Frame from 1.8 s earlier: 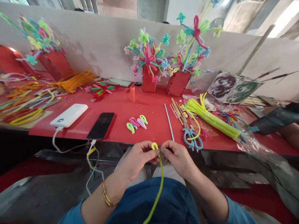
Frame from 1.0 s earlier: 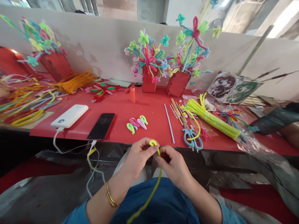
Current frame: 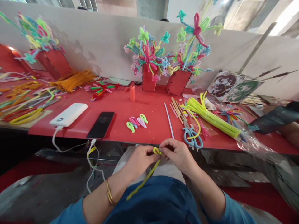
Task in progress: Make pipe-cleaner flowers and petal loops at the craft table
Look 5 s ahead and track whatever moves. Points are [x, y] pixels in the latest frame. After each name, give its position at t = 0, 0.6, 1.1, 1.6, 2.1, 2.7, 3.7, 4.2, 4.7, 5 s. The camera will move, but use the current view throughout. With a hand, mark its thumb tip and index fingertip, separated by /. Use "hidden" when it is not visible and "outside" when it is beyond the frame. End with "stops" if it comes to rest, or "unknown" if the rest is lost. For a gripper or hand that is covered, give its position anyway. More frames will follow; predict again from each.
yellow pipe cleaner: [156, 162] [156, 163] [156, 164] [157, 161] [158, 147] [158, 149] [156, 150] [157, 152] [151, 147] [153, 147]
left hand: [162, 155]/[163, 157] [161, 155]/[163, 157] [159, 156]/[162, 159] [161, 153]/[161, 158] [158, 146]/[159, 150] [159, 147]/[159, 151] [156, 150]/[154, 152] [159, 150]/[158, 153] [155, 148]/[154, 148] [155, 149]/[155, 148]
right hand: [161, 149]/[160, 149] [160, 145]/[160, 144] [164, 150]/[156, 144] [165, 148]/[161, 151] [159, 143]/[159, 145] [159, 143]/[159, 146] [157, 145]/[156, 148] [159, 149]/[159, 151] [156, 151]/[154, 151] [158, 151]/[156, 153]

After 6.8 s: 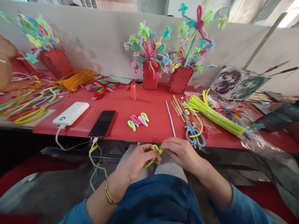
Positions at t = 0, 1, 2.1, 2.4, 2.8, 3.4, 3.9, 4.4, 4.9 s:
yellow pipe cleaner: [156, 151] [156, 148] [156, 148] [155, 149] [154, 143] [155, 152] [156, 153] [156, 152] [157, 151]
left hand: [159, 152]/[160, 153] [158, 150]/[158, 152] [158, 147]/[158, 149] [159, 148]/[160, 152] [155, 144]/[156, 144] [157, 153]/[158, 155] [157, 150]/[157, 152] stops
right hand: [166, 150]/[159, 150] [166, 147]/[161, 145] [162, 149]/[160, 151] [160, 145]/[160, 151] [156, 151]/[156, 152] [161, 156]/[160, 160] [163, 154]/[161, 157] [163, 150]/[161, 153] [161, 146]/[161, 148]

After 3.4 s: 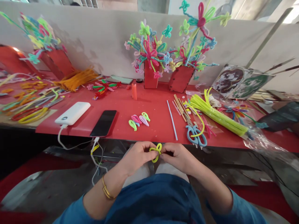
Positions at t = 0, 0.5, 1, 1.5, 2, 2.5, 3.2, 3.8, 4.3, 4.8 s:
yellow pipe cleaner: [156, 151] [157, 152] [157, 152] [159, 150] [160, 150] [159, 152] [160, 159] [158, 150] stops
left hand: [159, 153]/[159, 154] [158, 150]/[158, 151] [158, 151]/[158, 154] [159, 150]/[159, 152] [160, 150]/[159, 152] [158, 152]/[160, 155] [163, 157]/[161, 160] [157, 151]/[159, 154] [159, 149]/[160, 152] [156, 144]/[159, 148]
right hand: [162, 156]/[162, 159] [164, 154]/[162, 157] [164, 150]/[162, 153] [162, 146]/[162, 148] [161, 143]/[163, 150] [161, 145]/[164, 151] [165, 154]/[161, 157] [161, 149]/[161, 152] [161, 148]/[163, 151] [162, 146]/[164, 149]

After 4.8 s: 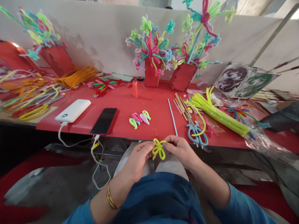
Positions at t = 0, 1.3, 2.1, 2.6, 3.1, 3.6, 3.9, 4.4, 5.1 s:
left hand: [156, 143]/[160, 146] [157, 144]/[156, 146] [160, 149]/[158, 150] [159, 147]/[157, 149] [162, 148]/[162, 150] [161, 146]/[161, 147] [161, 147]/[161, 147] [165, 150]/[166, 151] [160, 148]/[161, 148]
right hand: [163, 144]/[165, 148] [167, 147]/[163, 149] [163, 145]/[163, 146] [162, 146]/[162, 146] [165, 147]/[164, 149] [167, 144]/[167, 147] [165, 145]/[164, 148] [170, 148]/[168, 152] [165, 145]/[166, 149]

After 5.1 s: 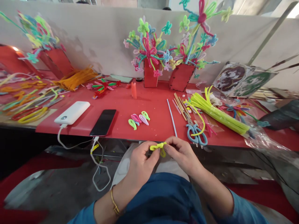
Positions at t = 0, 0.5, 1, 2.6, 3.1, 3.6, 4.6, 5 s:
yellow pipe cleaner: [159, 147] [161, 153] [161, 152] [160, 148] [156, 146] [157, 144] [165, 142] [163, 146]
left hand: [159, 149]/[160, 148] [163, 150]/[163, 152] [164, 150]/[164, 152] [161, 147]/[161, 151] [157, 145]/[158, 147] [157, 143]/[158, 144] [158, 144]/[158, 138] [162, 148]/[164, 151]
right hand: [164, 146]/[164, 150] [169, 149]/[166, 154] [167, 149]/[166, 152] [169, 143]/[167, 141] unknown

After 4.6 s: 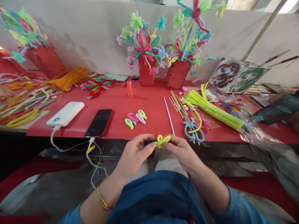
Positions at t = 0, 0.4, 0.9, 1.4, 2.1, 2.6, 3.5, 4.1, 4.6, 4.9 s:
yellow pipe cleaner: [161, 141] [160, 145] [157, 141] [157, 144] [156, 140] [155, 139] [153, 122] stops
left hand: [154, 143]/[155, 137] [159, 147]/[161, 150] [157, 142]/[158, 145] [159, 145]/[160, 149] [158, 140]/[158, 144] [157, 141]/[159, 141] [128, 132]/[128, 130] [109, 119]/[99, 112] [109, 118]/[103, 110] [110, 118]/[103, 109]
right hand: [164, 143]/[161, 144] [162, 145]/[161, 145] [162, 143]/[160, 143] [163, 147]/[160, 149] [161, 144]/[164, 152] [162, 141]/[161, 143] [157, 121]/[156, 123] [169, 132]/[167, 129] [171, 140]/[167, 138] [171, 140]/[168, 139]

